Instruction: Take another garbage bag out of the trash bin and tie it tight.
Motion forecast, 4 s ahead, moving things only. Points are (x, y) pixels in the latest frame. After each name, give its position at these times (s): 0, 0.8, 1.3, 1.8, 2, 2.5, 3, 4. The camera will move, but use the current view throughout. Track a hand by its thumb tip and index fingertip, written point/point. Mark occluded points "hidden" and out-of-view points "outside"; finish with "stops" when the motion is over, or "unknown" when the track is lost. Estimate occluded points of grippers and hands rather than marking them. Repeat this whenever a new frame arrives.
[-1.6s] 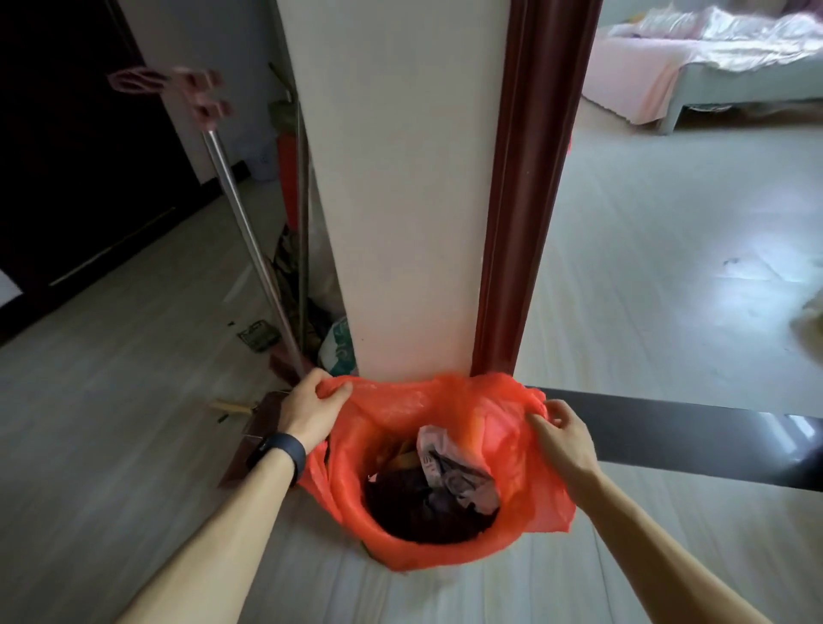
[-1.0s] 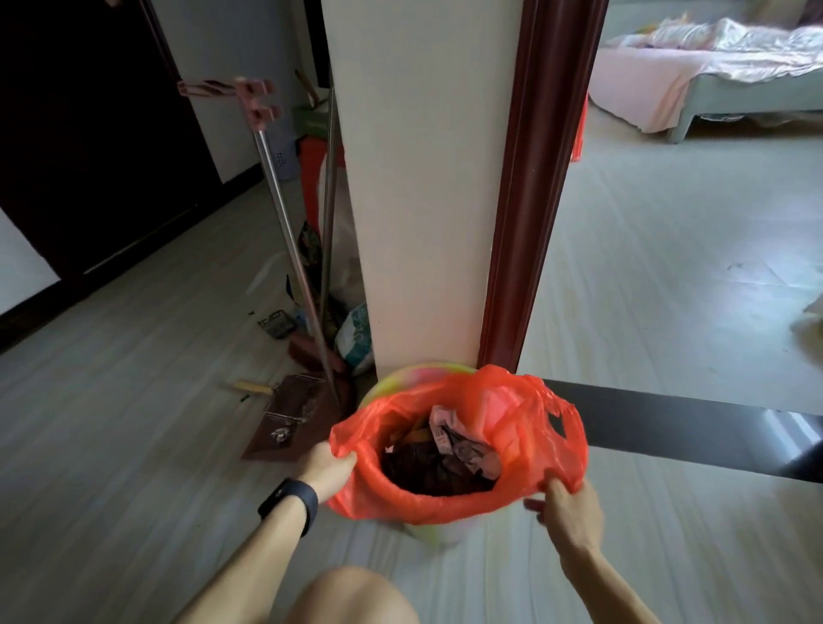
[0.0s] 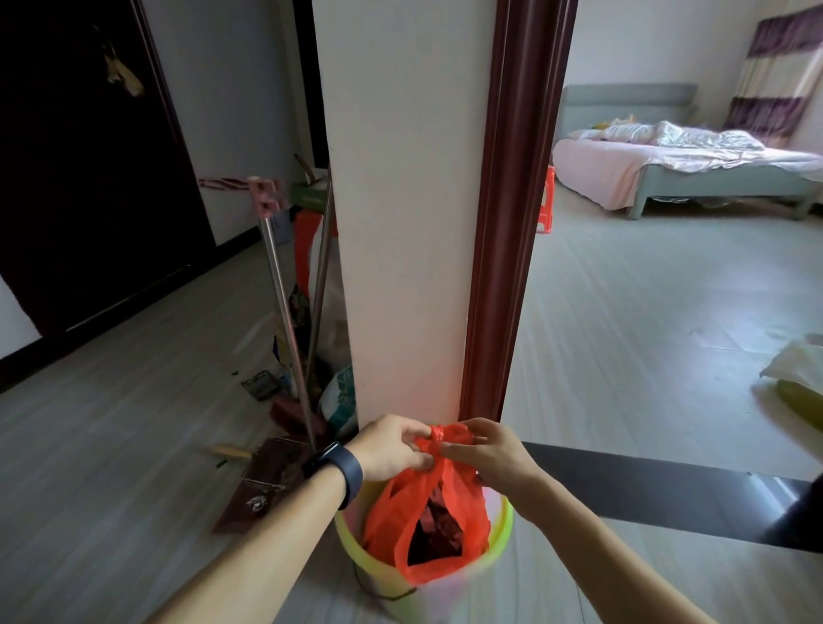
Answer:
red plastic garbage bag: (430, 512) (434, 454) (605, 404) (711, 546) (682, 561) (671, 571) (656, 573) outside
left hand: (435, 464)/(433, 434) (370, 523)/(360, 478) (564, 329)/(568, 263) (676, 482)/(672, 491) (675, 513)/(664, 506) (690, 529)/(685, 526) (642, 503)/(618, 480) (599, 528)/(621, 549)
right hand: (437, 445)/(447, 436) (453, 293)/(451, 285) (696, 171)/(698, 152) (700, 420)/(703, 413) (722, 484)/(714, 474) (754, 505)/(738, 487) (721, 536)/(700, 551) (674, 590)/(659, 590)

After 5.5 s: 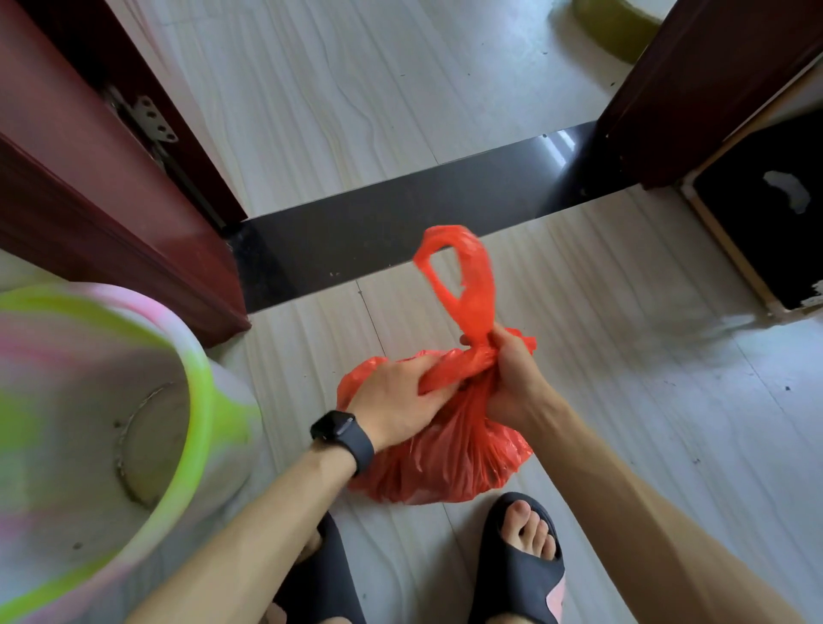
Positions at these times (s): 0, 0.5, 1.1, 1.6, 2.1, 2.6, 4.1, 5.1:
red plastic garbage bag: (444, 431) (440, 434) (444, 430) (435, 422) (469, 395) (472, 392) (459, 389) (441, 456)
left hand: (457, 376)/(456, 357) (426, 353)/(420, 368) (435, 311)/(455, 366) (348, 305)/(386, 307) (332, 321)/(346, 310) (345, 323)/(349, 318) (431, 333)/(434, 327) (441, 374)/(423, 376)
right hand: (471, 320)/(462, 345) (448, 365)/(437, 372) (462, 347)/(469, 341) (477, 329)/(454, 342) (581, 391)/(594, 380) (575, 348)/(558, 353) (487, 352)/(481, 358) (469, 372)/(458, 386)

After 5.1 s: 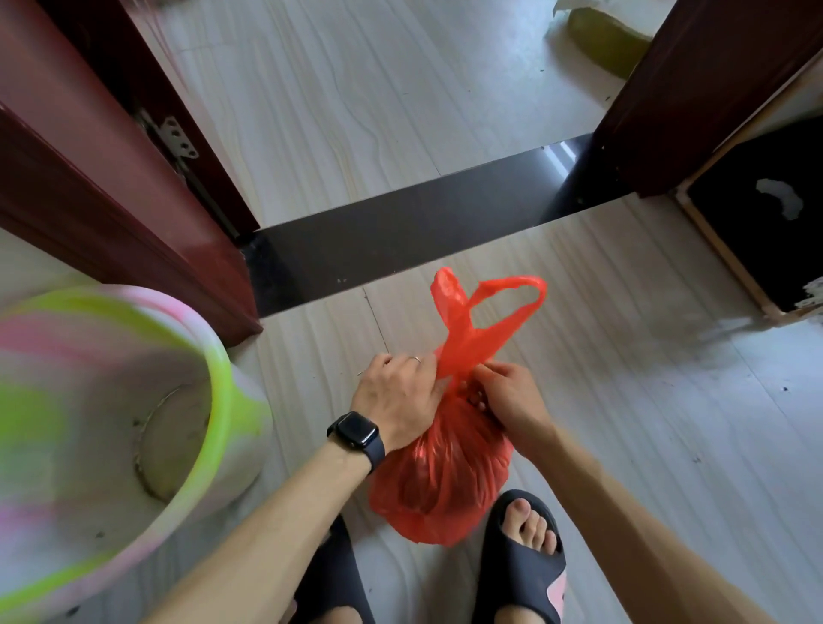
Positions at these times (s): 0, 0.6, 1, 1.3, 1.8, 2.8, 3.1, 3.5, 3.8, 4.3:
red plastic garbage bag: (444, 450) (441, 444) (451, 450) (438, 448) (442, 448) (453, 391) (452, 392) (435, 370) (416, 374) (445, 385)
left hand: (443, 372)/(426, 374) (445, 366)/(449, 367) (481, 392)/(471, 380) (463, 382)/(458, 387) (459, 387)/(456, 392) (459, 349)/(449, 348) (445, 347)/(432, 346) (420, 344)/(418, 346) (379, 364)/(372, 363) (454, 406)/(444, 327)
right hand: (470, 371)/(459, 383) (464, 388)/(462, 392) (485, 356)/(474, 369) (478, 367)/(464, 373) (460, 401)/(462, 391) (462, 345)/(469, 351) (458, 339)/(468, 359) (469, 342)/(483, 362) (492, 353)/(498, 375) (502, 325)/(509, 333)

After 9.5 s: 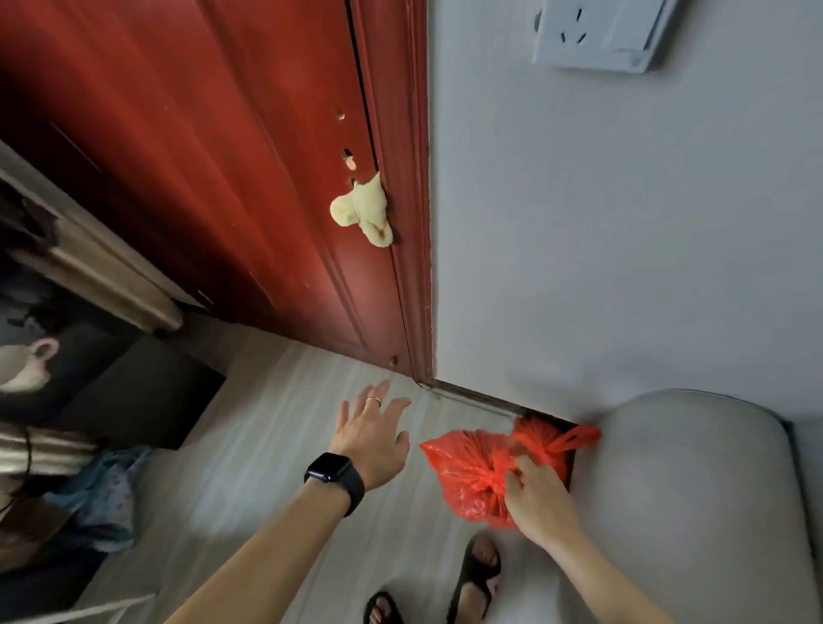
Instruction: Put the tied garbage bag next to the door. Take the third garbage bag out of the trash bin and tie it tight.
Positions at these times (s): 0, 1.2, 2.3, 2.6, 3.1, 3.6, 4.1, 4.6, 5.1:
red plastic garbage bag: (472, 473) (492, 422) (485, 424) (485, 421) (482, 436) (482, 436) hidden hidden hidden
left hand: (405, 428)/(408, 394) (438, 359)/(447, 318) (440, 363)/(448, 321) (445, 373)/(454, 336) (427, 384)/(421, 363) (255, 357)/(253, 331) outside unknown
right hand: (512, 472)/(511, 464) (528, 415)/(527, 431) (499, 424)/(494, 431) (498, 420)/(500, 427) (489, 362)/(486, 363) (365, 315)/(357, 310) outside unknown

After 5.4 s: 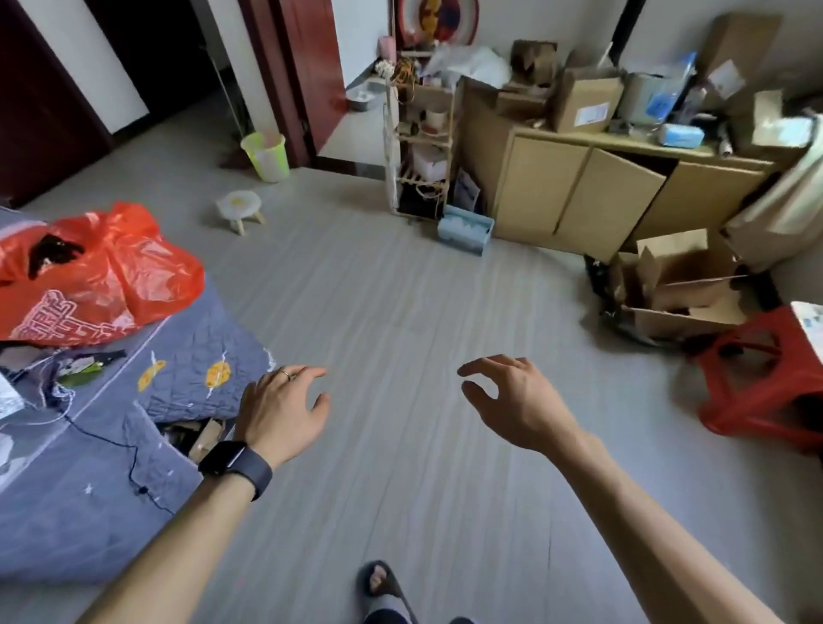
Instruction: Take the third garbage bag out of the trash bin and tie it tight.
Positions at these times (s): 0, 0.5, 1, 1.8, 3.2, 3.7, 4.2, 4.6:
left hand: (323, 398)/(322, 379) (327, 230)/(327, 223) (280, 161)/(277, 159) (155, 107)/(150, 108) outside outside outside outside
right hand: (466, 383)/(458, 372) (403, 212)/(399, 213) (339, 143)/(336, 146) (200, 73)/(201, 80) (5, 37)/(4, 41) outside outside outside

